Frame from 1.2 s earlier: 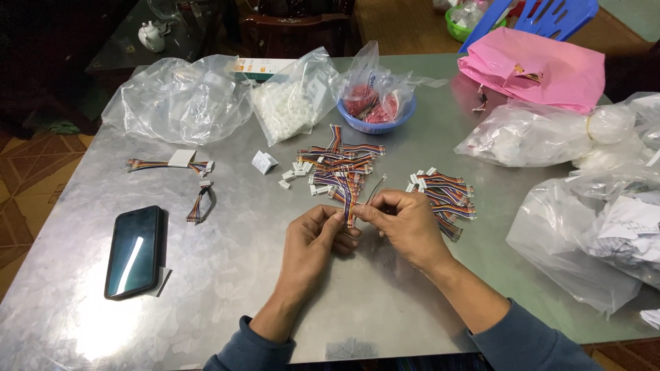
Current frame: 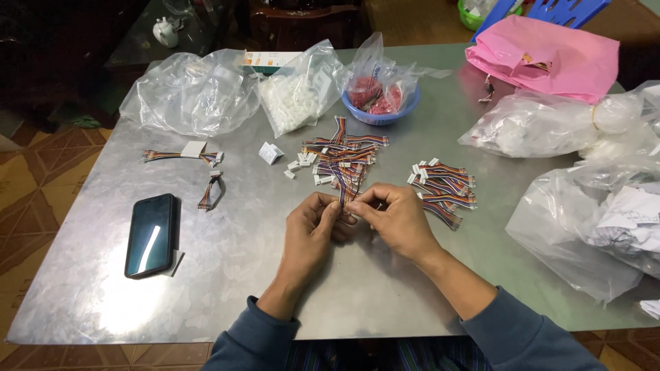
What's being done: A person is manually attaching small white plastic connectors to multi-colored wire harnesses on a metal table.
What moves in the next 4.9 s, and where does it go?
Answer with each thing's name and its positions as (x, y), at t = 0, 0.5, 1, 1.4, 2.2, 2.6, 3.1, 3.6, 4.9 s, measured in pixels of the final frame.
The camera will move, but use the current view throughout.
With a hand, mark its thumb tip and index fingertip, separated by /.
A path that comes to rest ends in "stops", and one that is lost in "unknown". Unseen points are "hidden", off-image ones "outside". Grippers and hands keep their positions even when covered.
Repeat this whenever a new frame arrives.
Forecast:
multi-colored wire harness: (344, 201) (344, 206) (374, 197) (376, 195) (374, 197) (368, 196) (362, 201) (360, 201) (370, 201)
small white plastic connector: hidden hidden (337, 211) (338, 208) (340, 202) (331, 197) (344, 203) stops
left hand: (335, 203)/(344, 205) (335, 207)/(344, 211) (328, 219)/(335, 197) (336, 214)/(338, 211) (341, 202)/(341, 195) (333, 198)/(337, 190) (344, 201)/(344, 199) (341, 200)/(340, 203) (345, 207)/(345, 205)
right hand: (349, 205)/(352, 204) (349, 202)/(352, 205) (360, 184)/(361, 182) (357, 196)/(364, 195) (354, 201)/(358, 199) (356, 197)/(355, 197) (353, 196)/(349, 200) (349, 202)/(346, 205) (346, 207)/(353, 200)

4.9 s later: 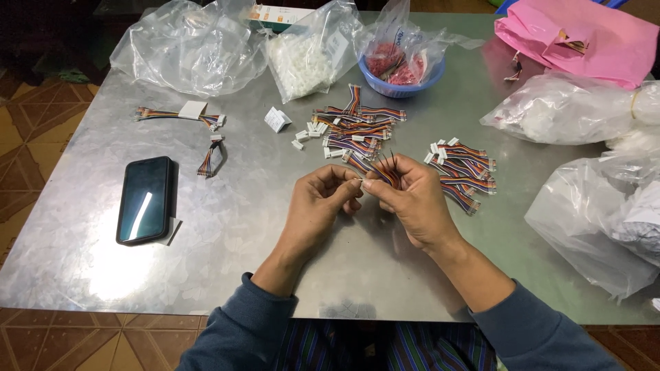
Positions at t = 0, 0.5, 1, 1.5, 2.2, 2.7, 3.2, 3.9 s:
left hand: (360, 183)/(359, 182) (354, 177)/(352, 162) (350, 174)/(353, 164) (352, 175)/(354, 166) (354, 176)/(358, 171) (361, 178)/(363, 174) (354, 181)/(361, 165) (354, 181)/(360, 165)

